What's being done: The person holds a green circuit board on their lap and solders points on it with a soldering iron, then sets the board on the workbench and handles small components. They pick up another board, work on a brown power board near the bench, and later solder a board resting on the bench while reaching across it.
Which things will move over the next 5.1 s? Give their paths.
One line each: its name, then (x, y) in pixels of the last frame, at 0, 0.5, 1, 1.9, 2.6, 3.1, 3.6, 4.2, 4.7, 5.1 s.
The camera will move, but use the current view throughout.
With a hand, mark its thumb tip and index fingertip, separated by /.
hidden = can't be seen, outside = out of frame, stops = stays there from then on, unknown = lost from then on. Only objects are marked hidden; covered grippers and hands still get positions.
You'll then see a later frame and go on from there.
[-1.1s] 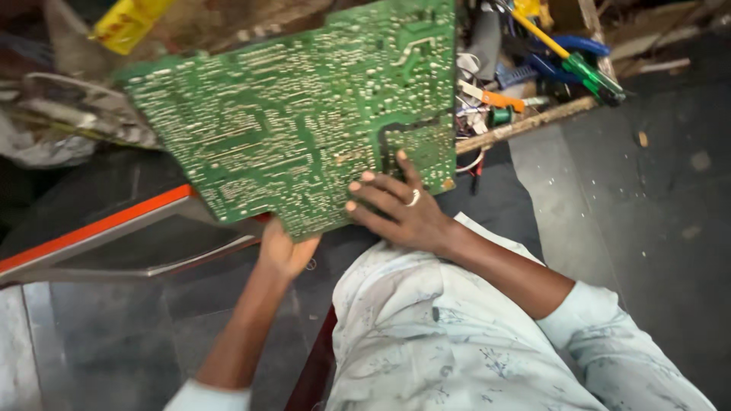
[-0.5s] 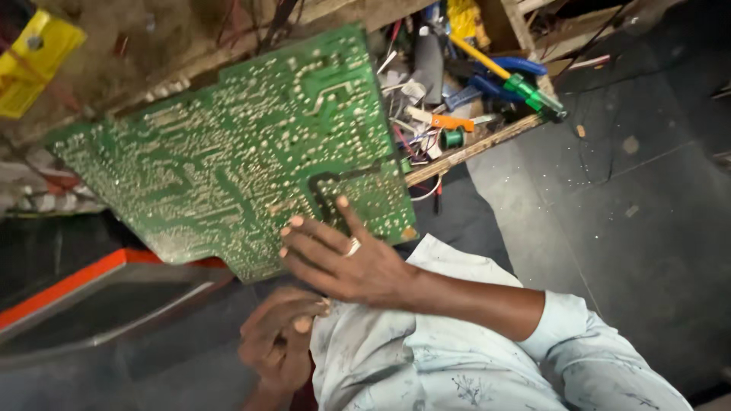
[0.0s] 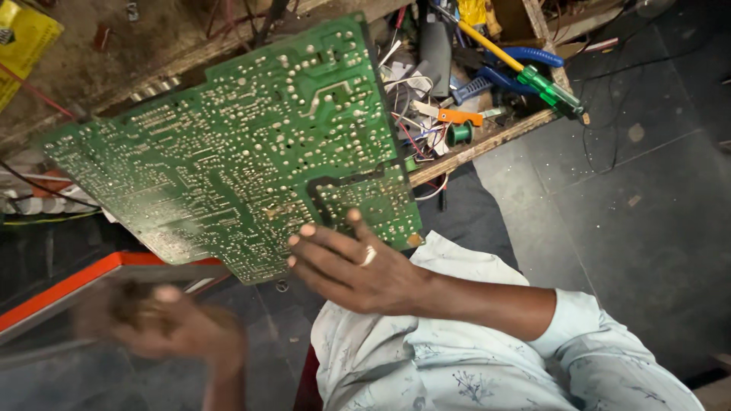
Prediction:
large green circuit board: (246, 158) (229, 154) (229, 148) (237, 142) stops
brown power board with green underside: hidden hidden hidden hidden hidden (529, 22) (517, 46) (565, 146) (690, 173) (594, 98)
left hand: (164, 286)/(113, 282) (93, 268)/(120, 218) (90, 260)/(115, 200) (135, 381)/(90, 341) (400, 335)/(383, 299) (421, 338)/(401, 305) (427, 314)/(412, 276) (522, 289)/(529, 233) (601, 246)/(631, 196) (536, 56)/(542, 55)
right hand: (322, 277)/(297, 261) (336, 257)/(315, 258) (336, 260)/(304, 252) (611, 58)/(611, 54) outside (526, 51)/(539, 44) (524, 72)/(525, 62) (597, 182)/(606, 177) outside outside

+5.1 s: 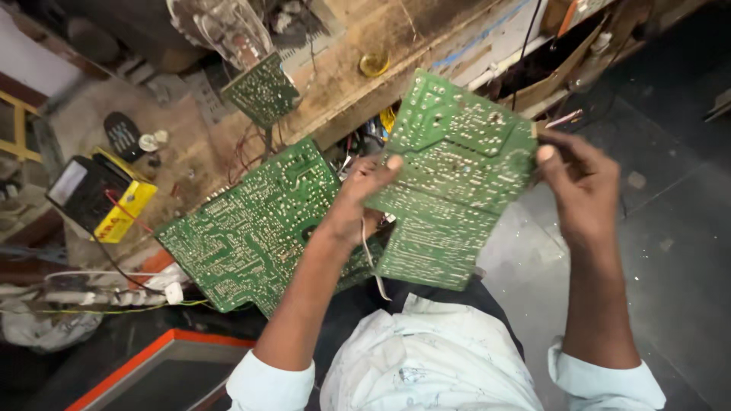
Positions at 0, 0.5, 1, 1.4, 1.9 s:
brown power board with green underside: (451, 177) (434, 115) (423, 64) (401, 22) (411, 4)
left hand: (399, 166)/(417, 162) (370, 88)/(384, 79) (303, 25)/(357, 20) (409, 86)/(374, 80) (388, 1)/outside
right hand: (540, 147)/(537, 134) (517, 114)/(514, 105) (498, 106)/(498, 106) (457, 98)/(464, 98) (405, 63)/(416, 67)

